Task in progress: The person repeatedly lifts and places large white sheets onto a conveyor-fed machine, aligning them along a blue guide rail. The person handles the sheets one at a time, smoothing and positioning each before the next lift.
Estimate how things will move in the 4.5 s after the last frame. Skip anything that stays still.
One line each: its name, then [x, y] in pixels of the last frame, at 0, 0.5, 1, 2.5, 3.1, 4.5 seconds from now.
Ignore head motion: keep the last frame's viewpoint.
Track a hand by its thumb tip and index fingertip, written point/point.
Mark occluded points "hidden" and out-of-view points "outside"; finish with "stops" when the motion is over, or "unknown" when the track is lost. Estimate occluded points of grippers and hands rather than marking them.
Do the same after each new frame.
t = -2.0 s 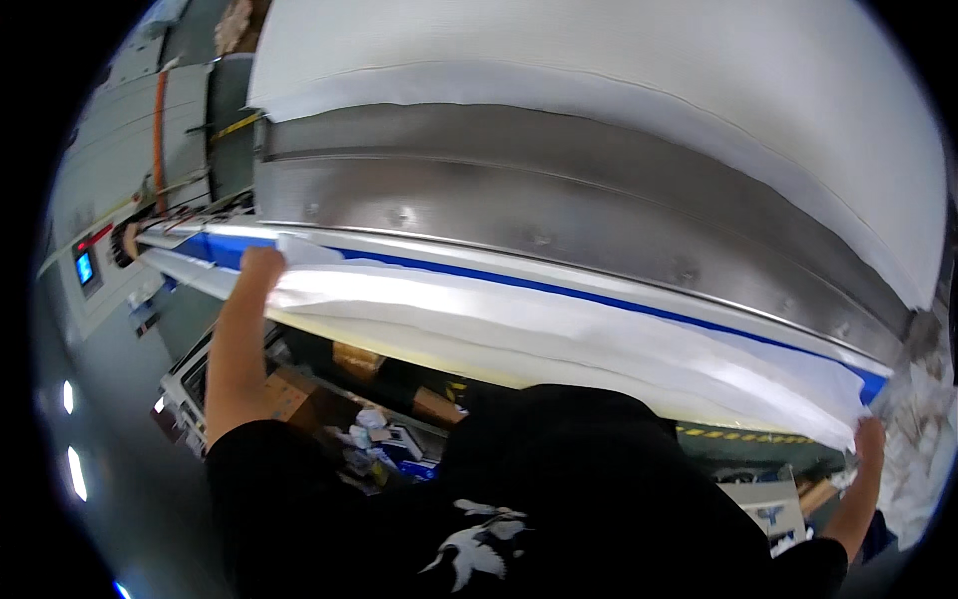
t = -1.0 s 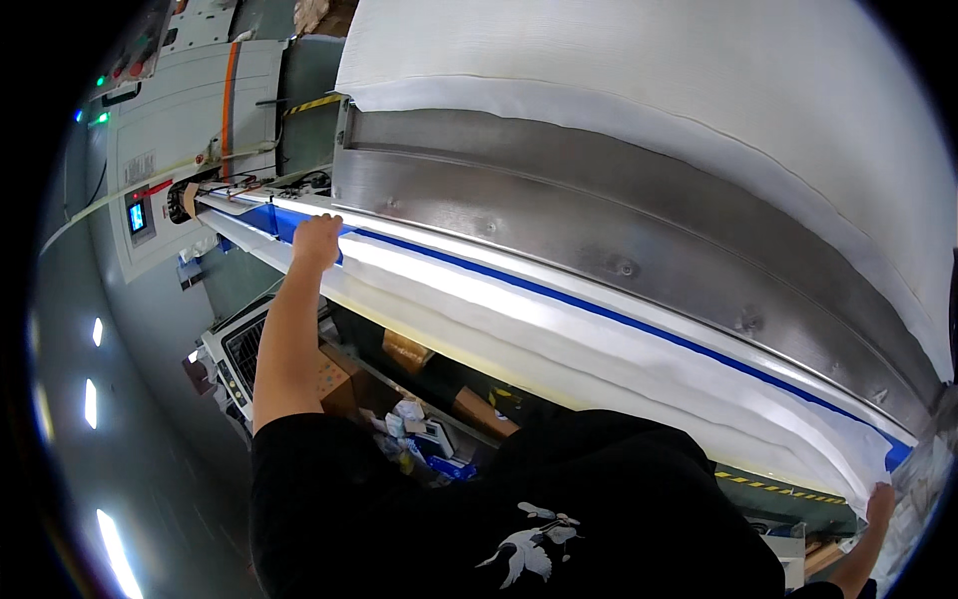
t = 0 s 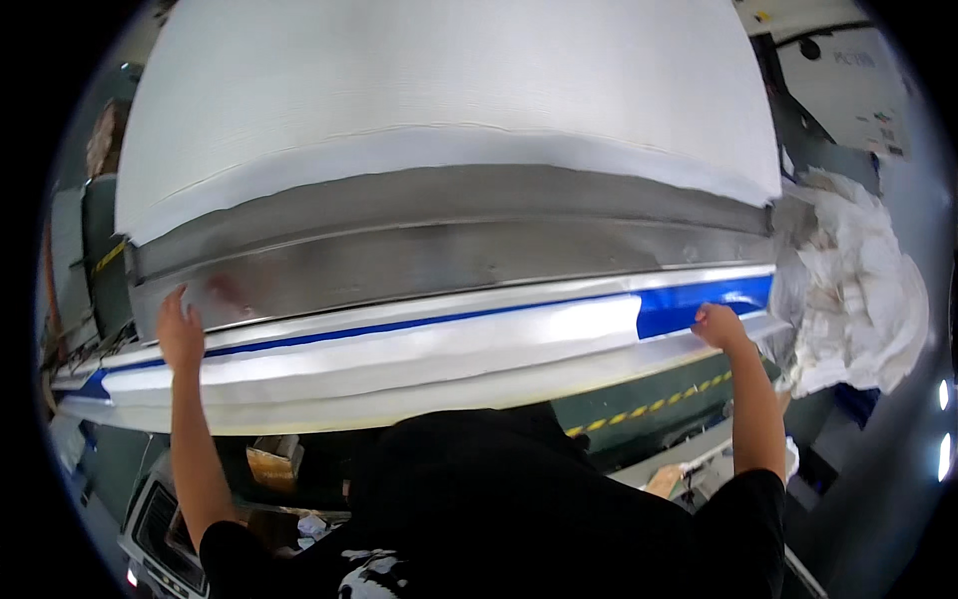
folded white sheet bundle: hidden hidden hidden [214, 186] [477, 136] [440, 355]
left hand: [187, 308]/[180, 286] [200, 250]/[187, 240] [204, 253]/[189, 241] [149, 260]/[145, 227] [137, 234]/[140, 233] [165, 402]/[170, 398]
right hand: [696, 327]/[703, 321] [395, 206]/[401, 201] [152, 184]/[160, 174] [285, 159]/[307, 153] [728, 172]/[729, 184] [777, 318]/[773, 315]

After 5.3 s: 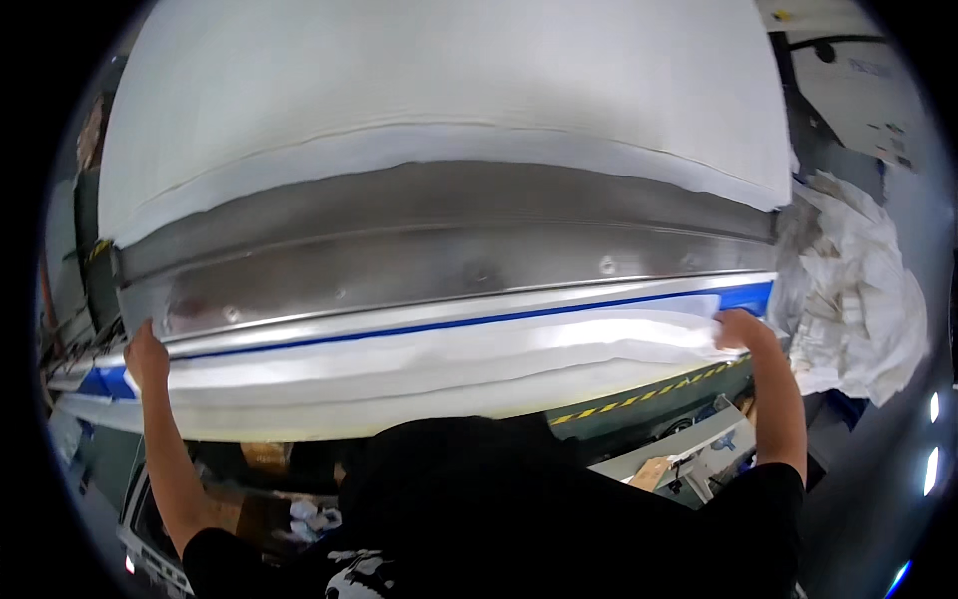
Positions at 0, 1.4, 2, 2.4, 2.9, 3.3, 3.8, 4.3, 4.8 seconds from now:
folded white sheet bundle: hidden hidden hidden [368, 141] [373, 167] [459, 184] [463, 216] [444, 180] [450, 350]
left hand: [152, 338]/[148, 317] [183, 244]/[169, 233] [134, 226]/[117, 214] [140, 225]/[127, 215] [134, 254]/[128, 223] [126, 225]/[132, 216] [105, 258]/[107, 252] [82, 275]/[88, 260] [149, 393]/[154, 387]
right hand: [721, 345]/[717, 326] [139, 177]/[146, 172] [141, 169]/[149, 164] [138, 170]/[147, 163] [356, 130]/[385, 129] [732, 167]/[728, 186] [762, 215]/[764, 203] [824, 252]/[822, 236] [782, 328]/[778, 319]

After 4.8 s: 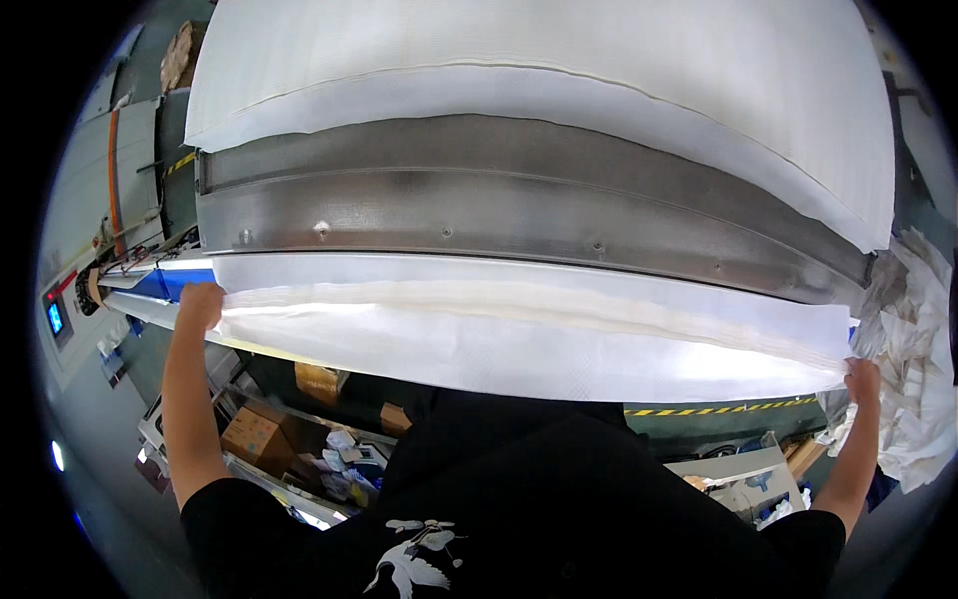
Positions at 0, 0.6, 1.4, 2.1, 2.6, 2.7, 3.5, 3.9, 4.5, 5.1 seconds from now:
folded white sheet bundle: [531, 317] [509, 306] [589, 312] [238, 289] stops
left hand: [210, 308]/[217, 303] [195, 289]/[194, 289] [258, 227]/[258, 217] [268, 163]/[260, 150] [274, 163]/[260, 149] [275, 162]/[261, 148] [219, 138]/[205, 122] [221, 138]/[208, 126] [223, 136]/[210, 124] [226, 144]/[212, 133]
right hand: [851, 374]/[849, 363] [831, 373]/[831, 369] [820, 362]/[825, 354] [725, 216]/[730, 218] [243, 101]/[253, 93] [233, 97]/[241, 92] [236, 84]/[244, 80] stops

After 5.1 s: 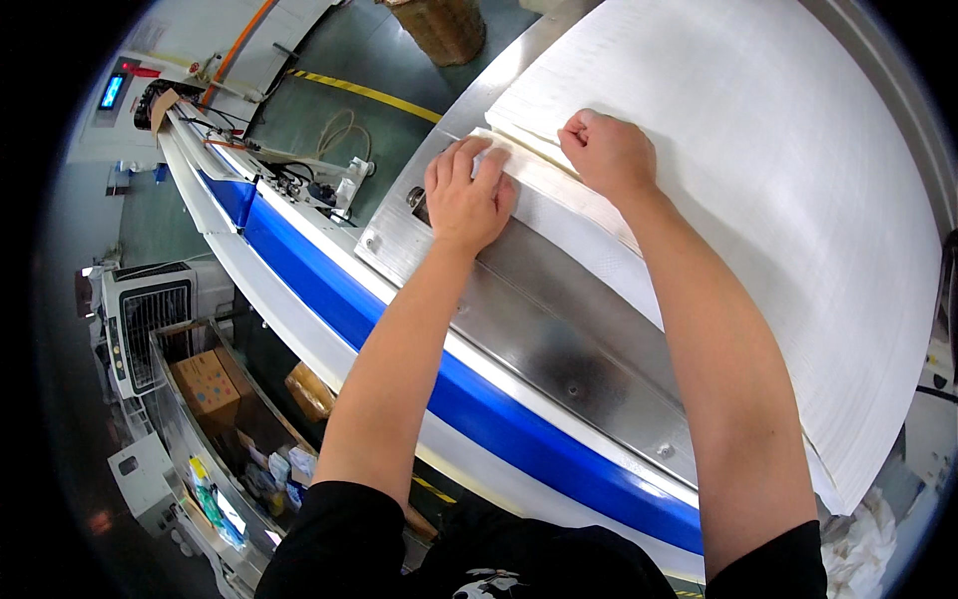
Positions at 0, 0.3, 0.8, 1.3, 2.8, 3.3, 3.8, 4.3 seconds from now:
folded white sheet bundle: [644, 262] [619, 276] [662, 341] [651, 381] [572, 466] [580, 475] [555, 449] [555, 449]
left hand: [503, 178]/[505, 152] [470, 188]/[482, 163] [455, 145]/[464, 140] [408, 126]/[406, 124] [348, 311]/[341, 307] [327, 271]/[331, 252] [396, 269]/[397, 243] [534, 258]/[527, 232]
right hand: [568, 136]/[574, 139] [639, 260]/[647, 253] [833, 464]/[820, 473] [832, 509]/[832, 506] [772, 587]/[772, 586] [752, 571]/[756, 563] [745, 555]/[751, 551] [732, 409]/[732, 402]

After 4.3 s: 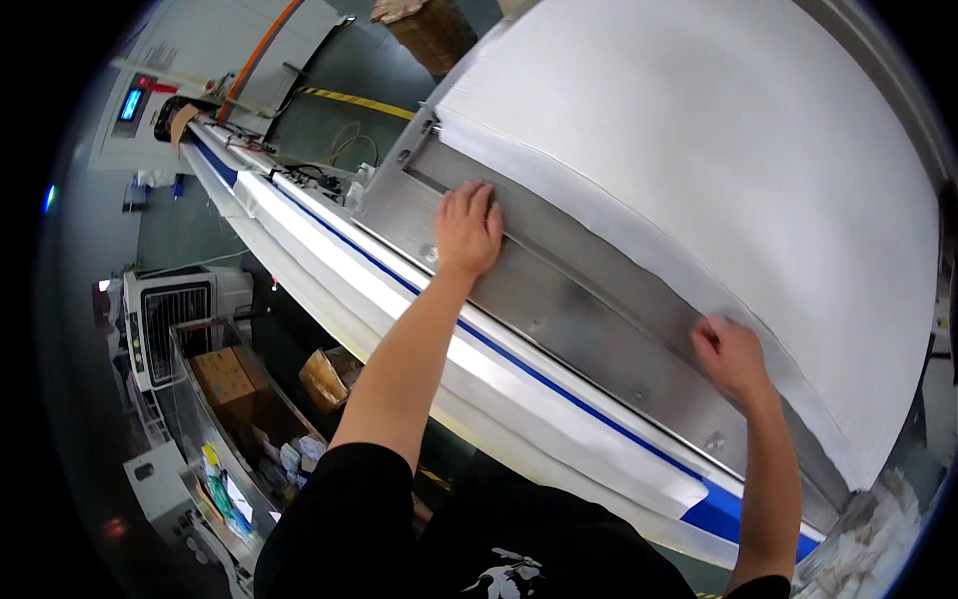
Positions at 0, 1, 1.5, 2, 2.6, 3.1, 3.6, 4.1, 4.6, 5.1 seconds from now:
folded white sheet bundle: hidden hidden [602, 234] [683, 320] [684, 358] [719, 340] [596, 451] [581, 442] [577, 443] [614, 451]
left hand: [494, 208]/[487, 187] [475, 147]/[470, 115] [449, 162]/[454, 144] [433, 136]/[445, 128] [387, 127]/[386, 120] [369, 112]/[386, 107] [323, 269]/[327, 268] [338, 272]/[334, 265] [342, 244]/[346, 227] [391, 225]/[389, 221]
right hand: [698, 339]/[700, 335] [510, 107]/[519, 107] [553, 178]/[567, 180] [837, 424]/[827, 434] [843, 486]/[847, 481] [863, 524]/[869, 511] [796, 573]/[797, 566] [782, 571]/[782, 572] [771, 568]/[778, 562] [780, 560]/[790, 557]

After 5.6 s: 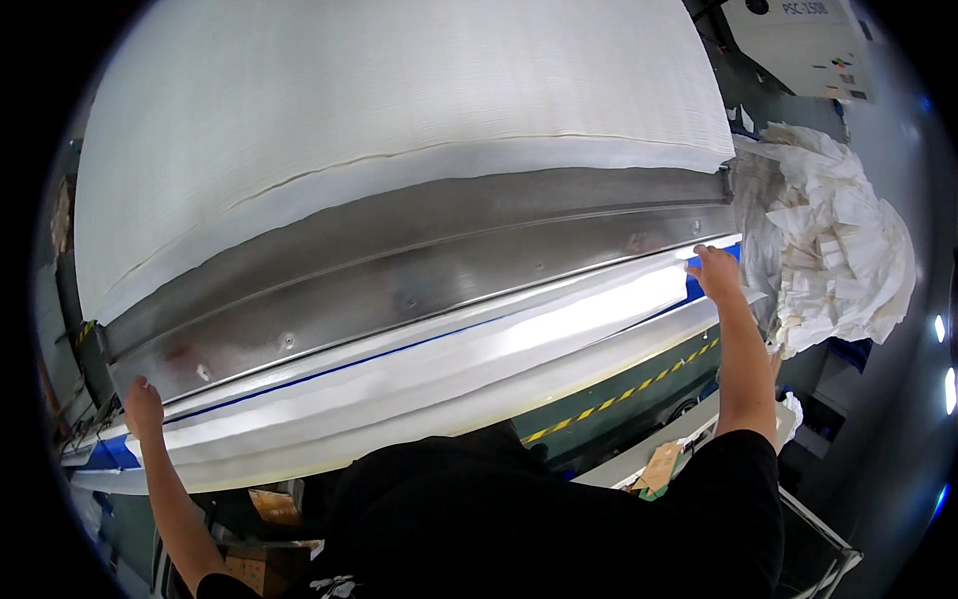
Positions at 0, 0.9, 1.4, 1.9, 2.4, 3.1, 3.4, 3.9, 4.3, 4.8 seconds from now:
folded white sheet bundle: [419, 364] [176, 451] [176, 451] [176, 451] [176, 451] hidden hidden hidden hidden hidden
folded white sheet bundle: hidden hidden hidden hidden [159, 271] [257, 230] [379, 187] [404, 188] [318, 199] [386, 383]
left hand: [146, 388]/[141, 381] [154, 321]/[141, 314] [155, 322]/[138, 314] [110, 308]/[93, 297] [114, 323]/[103, 315] [113, 329]/[110, 303] [96, 322]/[98, 320] [92, 344]/[94, 333] [69, 373]/[72, 357] [150, 467]/[153, 460]
right hand: [690, 271]/[699, 258] [172, 260]/[179, 249] [104, 265]/[109, 257] [104, 258]/[109, 253] [104, 263]/[110, 258] [460, 135]/[489, 155] [660, 125]/[668, 148] [716, 175]/[715, 162] [776, 186]/[769, 171] [752, 283]/[745, 273]

